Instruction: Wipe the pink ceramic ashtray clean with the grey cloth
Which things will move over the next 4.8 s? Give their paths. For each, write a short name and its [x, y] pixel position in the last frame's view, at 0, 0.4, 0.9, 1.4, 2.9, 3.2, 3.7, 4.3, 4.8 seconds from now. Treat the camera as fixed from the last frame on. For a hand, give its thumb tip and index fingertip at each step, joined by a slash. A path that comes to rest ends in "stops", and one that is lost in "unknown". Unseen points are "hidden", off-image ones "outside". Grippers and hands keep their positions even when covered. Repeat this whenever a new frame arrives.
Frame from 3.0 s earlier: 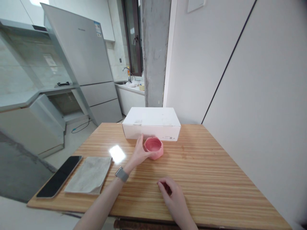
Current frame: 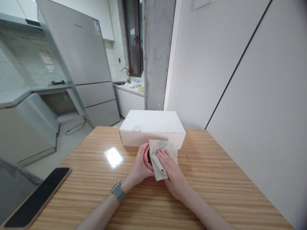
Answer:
pink ceramic ashtray: [151, 157] [154, 157] [158, 158] [160, 159] [159, 160] [161, 158] [162, 159] [161, 162] [160, 159]
grey cloth: [163, 158] [164, 162] [163, 166] [164, 165] [160, 163] [164, 161] [164, 160] [162, 163] [164, 160]
left hand: [161, 171]/[151, 144] [161, 168]/[154, 145] [162, 170]/[157, 147] [166, 173]/[155, 147] [151, 152]/[160, 155] [153, 152]/[164, 150] [153, 154]/[163, 152] [152, 153]/[162, 154] [152, 155]/[161, 151]
right hand: [164, 171]/[156, 155] [162, 176]/[153, 164] [157, 171]/[152, 175] [158, 172]/[151, 171] [158, 165]/[158, 174] [160, 159]/[156, 164] [161, 160]/[156, 164] [159, 166]/[156, 174] [161, 160]/[158, 168]

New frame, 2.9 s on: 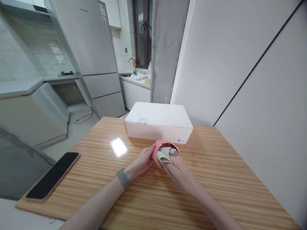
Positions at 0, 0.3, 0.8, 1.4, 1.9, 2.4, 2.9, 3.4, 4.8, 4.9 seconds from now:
pink ceramic ashtray: [164, 153] [166, 151] [166, 151] [165, 155] [165, 152] [162, 153] [162, 157] [164, 152] [160, 159] [160, 159]
left hand: [156, 145]/[164, 148] [158, 145]/[169, 143] [158, 147]/[168, 146] [156, 145]/[167, 147] [157, 147]/[166, 144] [154, 146]/[164, 147] [154, 147]/[163, 148] [157, 147]/[167, 145] [156, 147]/[156, 154] [156, 148]/[155, 155]
right hand: [162, 157]/[162, 166] [165, 152]/[160, 156] [166, 153]/[161, 156] [163, 158]/[161, 166] [166, 153]/[162, 161] [164, 157]/[159, 162] [162, 161]/[159, 169] [165, 155]/[160, 157] [165, 156]/[159, 155] [165, 155]/[160, 154]

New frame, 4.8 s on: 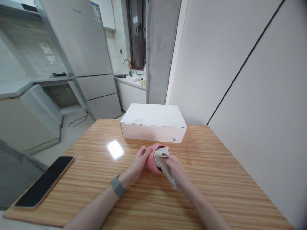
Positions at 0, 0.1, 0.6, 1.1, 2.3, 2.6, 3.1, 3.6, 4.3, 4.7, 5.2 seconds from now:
pink ceramic ashtray: [155, 158] [156, 158] [157, 157] [155, 166] [156, 163] [154, 168] [155, 159] [156, 157] [157, 156] [159, 156] [156, 161]
left hand: [152, 147]/[151, 154] [152, 148]/[151, 155] [154, 148]/[159, 150] [152, 147]/[161, 152] [150, 146]/[161, 152] [151, 146]/[160, 153] [151, 145]/[157, 150] [149, 144]/[160, 147] [150, 146]/[162, 149] [153, 148]/[165, 149] [151, 146]/[164, 151]
right hand: [160, 155]/[155, 155] [160, 154]/[155, 153] [160, 154]/[155, 158] [157, 162]/[155, 169] [157, 162]/[155, 169] [157, 163]/[157, 171] [157, 158]/[153, 160] [158, 157]/[153, 160] [157, 159]/[155, 165] [163, 154]/[158, 155] [158, 163]/[156, 169]

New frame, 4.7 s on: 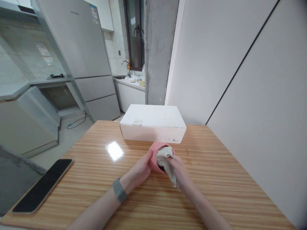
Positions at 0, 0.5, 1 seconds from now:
pink ceramic ashtray: [159, 157] [156, 162] [158, 157]
right hand: [163, 155]/[158, 155] [158, 164]/[156, 170] [160, 158]/[155, 161]

